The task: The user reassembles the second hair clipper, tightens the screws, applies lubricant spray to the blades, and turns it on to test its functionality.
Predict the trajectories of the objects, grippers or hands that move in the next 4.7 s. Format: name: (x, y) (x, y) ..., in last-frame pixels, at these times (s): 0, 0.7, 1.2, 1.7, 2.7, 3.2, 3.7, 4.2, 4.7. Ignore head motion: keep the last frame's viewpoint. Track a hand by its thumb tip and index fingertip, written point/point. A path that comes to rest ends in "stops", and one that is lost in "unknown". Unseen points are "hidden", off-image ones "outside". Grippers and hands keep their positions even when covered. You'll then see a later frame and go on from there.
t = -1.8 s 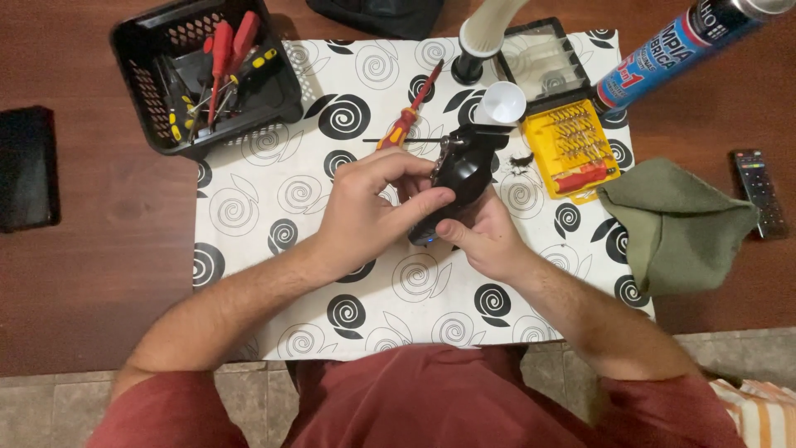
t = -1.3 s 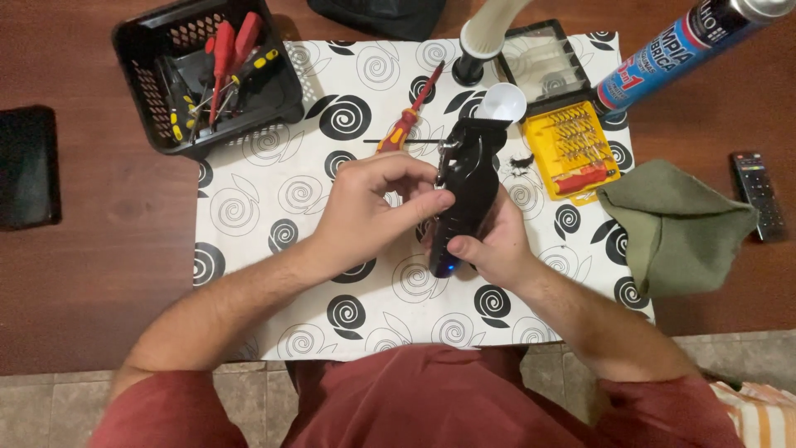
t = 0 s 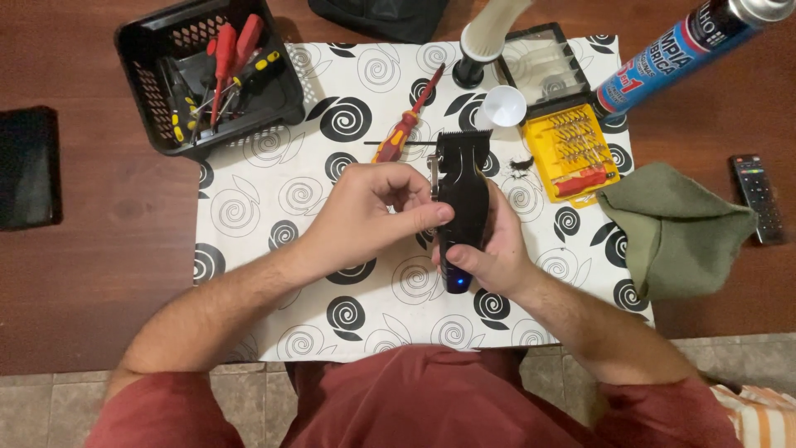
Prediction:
left hand: (448, 212)/(430, 211) (447, 213)/(430, 208) (447, 210)/(432, 206) (446, 198)/(439, 189) (435, 192)/(444, 190) (436, 196)/(443, 192) (436, 197)/(448, 179) stops

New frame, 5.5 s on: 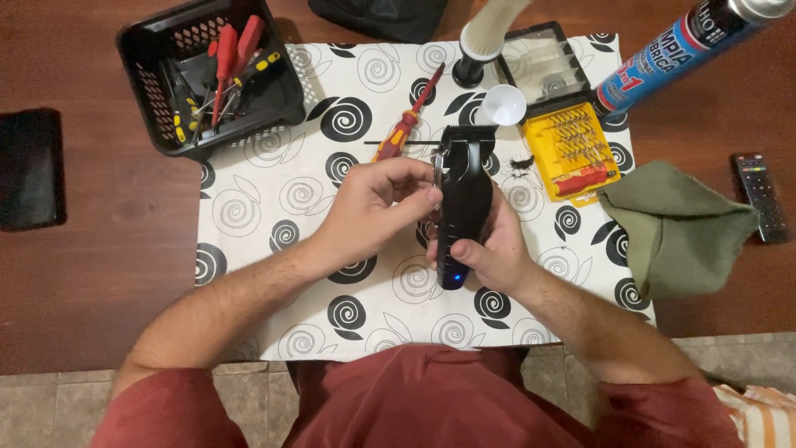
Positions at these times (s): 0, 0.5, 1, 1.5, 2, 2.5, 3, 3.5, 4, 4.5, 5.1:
black hair clipper: (464, 203) (464, 202) (464, 201) (464, 200) (463, 198) (462, 198) (460, 193) (459, 191) (456, 192) (457, 196) (445, 210)
left hand: (436, 193)/(443, 183) (436, 189)/(448, 185) (432, 184)/(442, 181) (431, 183)/(442, 182) (430, 182)/(441, 179) (429, 181)/(439, 180) (453, 209)/(433, 189) (450, 207)/(429, 190) (448, 206)/(426, 187) (448, 209)/(424, 193) (429, 206)/(416, 194)
right hand: (451, 251)/(455, 207) (453, 249)/(453, 206) (453, 248)/(452, 205) (454, 246)/(451, 203) (454, 244)/(451, 202) (450, 243)/(450, 200) (446, 236)/(451, 193) (443, 236)/(450, 189) (438, 235)/(447, 187) (435, 245)/(444, 195) (426, 273)/(432, 217)

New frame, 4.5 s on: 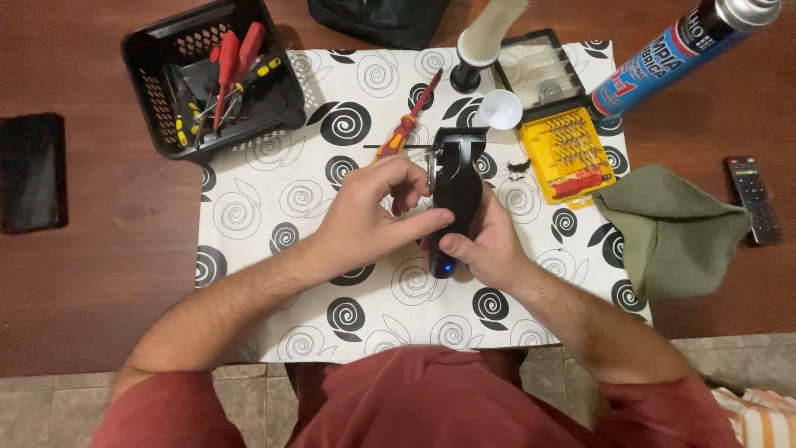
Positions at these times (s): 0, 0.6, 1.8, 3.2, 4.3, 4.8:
black hair clipper: (455, 199) (444, 214) (448, 208) stops
left hand: (447, 212)/(423, 196) (428, 209)/(416, 198) (429, 204)/(428, 190) (424, 191)/(433, 185) (442, 220)/(417, 211) (443, 225)/(414, 214)
right hand: (434, 248)/(443, 199) (425, 276)/(431, 220) (423, 273)/(432, 217) (434, 263)/(437, 211) (428, 249)/(435, 195) (428, 255)/(433, 201)

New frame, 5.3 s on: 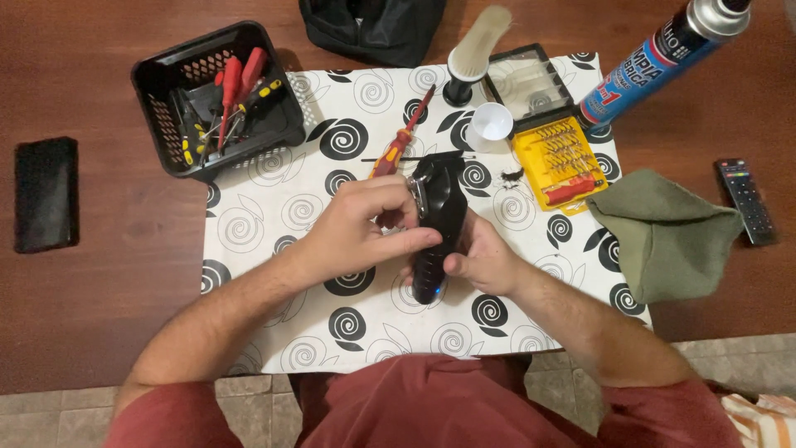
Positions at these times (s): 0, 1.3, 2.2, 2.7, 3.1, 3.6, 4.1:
black hair clipper: (437, 224) (462, 298) (404, 239) (415, 233) stops
left hand: (437, 233)/(408, 230) (416, 349)/(493, 256) (372, 270)/(424, 194) (384, 263)/(429, 185) (386, 264)/(433, 191) stops
right hand: (446, 272)/(423, 221) (526, 381)/(418, 311) (461, 260)/(394, 225) (440, 225)/(391, 223) (433, 231)/(387, 227) stops

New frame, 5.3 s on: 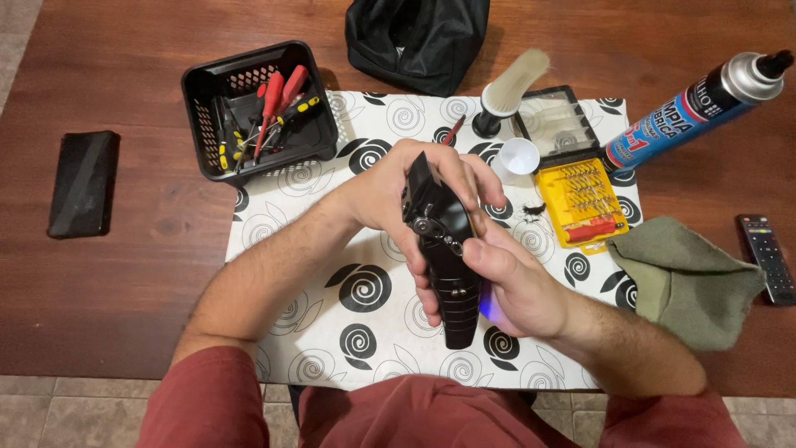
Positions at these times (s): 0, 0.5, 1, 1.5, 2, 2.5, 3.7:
black hair clipper: (445, 249) (444, 250) (443, 250) (443, 251) (443, 251) (447, 246) (451, 233)
left hand: (416, 273)/(470, 206) (413, 274)/(469, 208) (412, 273)/(467, 208) (412, 273)/(467, 209) (413, 274)/(469, 208) (416, 273)/(467, 206) (424, 261)/(468, 189)
right hand: (460, 247)/(419, 255) (459, 249)/(417, 259) (459, 249)/(416, 256) (458, 251)/(416, 254) (452, 255)/(416, 256) (434, 265)/(420, 258) (421, 278)/(487, 197)

